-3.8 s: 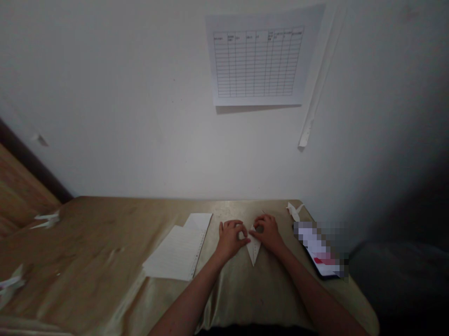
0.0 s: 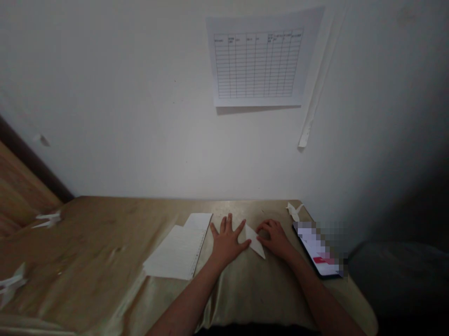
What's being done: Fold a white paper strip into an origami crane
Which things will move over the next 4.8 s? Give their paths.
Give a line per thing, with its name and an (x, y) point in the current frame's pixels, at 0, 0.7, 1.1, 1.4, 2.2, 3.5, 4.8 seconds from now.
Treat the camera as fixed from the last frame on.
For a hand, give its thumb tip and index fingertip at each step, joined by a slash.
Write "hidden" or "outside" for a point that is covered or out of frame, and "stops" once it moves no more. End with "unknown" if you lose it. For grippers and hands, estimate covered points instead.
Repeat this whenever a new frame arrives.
left hand: (250, 242)/(245, 220) (247, 236)/(249, 230) (249, 244)/(249, 231) (253, 255)/(249, 230) (252, 257)/(249, 230) (248, 240)/(250, 225) (245, 236)/(245, 224)
right hand: (259, 238)/(257, 232) (257, 235)/(255, 234) (258, 240)/(255, 235) (258, 248)/(256, 237) (259, 260)/(256, 236) (258, 238)/(252, 229) (257, 242)/(248, 231)

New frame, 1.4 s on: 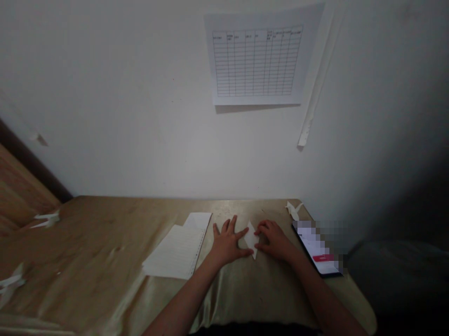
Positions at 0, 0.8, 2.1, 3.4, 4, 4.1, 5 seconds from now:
left hand: (252, 254)/(248, 229) (251, 256)/(248, 229) (248, 239)/(249, 224) (245, 236)/(244, 223) (246, 239)/(249, 236) stops
right hand: (258, 247)/(255, 236) (258, 259)/(255, 235) (258, 237)/(251, 229) (257, 241)/(248, 230) (254, 239)/(252, 232) (254, 239)/(252, 234) (255, 236)/(252, 237)

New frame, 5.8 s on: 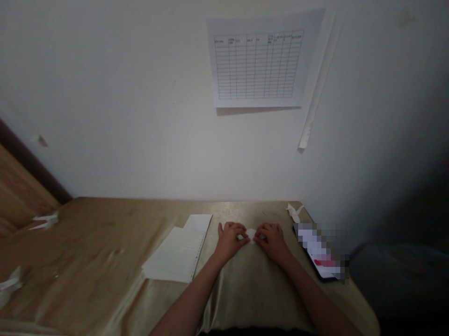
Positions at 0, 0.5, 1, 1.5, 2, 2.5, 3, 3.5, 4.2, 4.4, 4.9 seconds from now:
left hand: (248, 239)/(247, 240) (248, 238)/(247, 240) (248, 238)/(248, 238) (251, 239)/(249, 236) (247, 240)/(249, 236) (244, 241)/(249, 235) (242, 241)/(249, 235) (250, 239)/(249, 235) (243, 240)/(247, 235) (243, 239)/(247, 234) (245, 238)/(249, 231)
right hand: (255, 236)/(255, 238) (255, 235)/(256, 237) (255, 236)/(257, 238) (254, 236)/(257, 237) (256, 237)/(256, 237) (259, 238)/(256, 238) (263, 240)/(256, 238) (254, 237)/(256, 237) (263, 239)/(256, 235) (263, 239)/(256, 234) (257, 237)/(257, 229)

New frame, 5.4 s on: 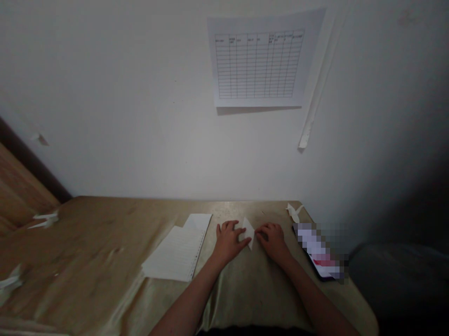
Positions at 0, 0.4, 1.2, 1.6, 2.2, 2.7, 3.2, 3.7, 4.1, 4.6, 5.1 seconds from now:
right hand: (258, 234)/(255, 233) (260, 236)/(253, 229) (259, 238)/(252, 233) (254, 241)/(250, 236) (253, 241)/(249, 238) (252, 241)/(249, 241) (252, 238)/(249, 240) (253, 234)/(251, 233) (255, 235)/(254, 234) stops

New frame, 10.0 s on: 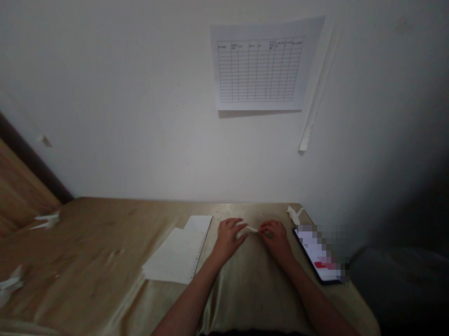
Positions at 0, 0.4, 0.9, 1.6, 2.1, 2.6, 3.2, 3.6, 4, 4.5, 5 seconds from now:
left hand: (246, 236)/(248, 225) (248, 242)/(251, 234) (249, 243)/(252, 239) (249, 240)/(249, 240) (249, 237)/(249, 237) stops

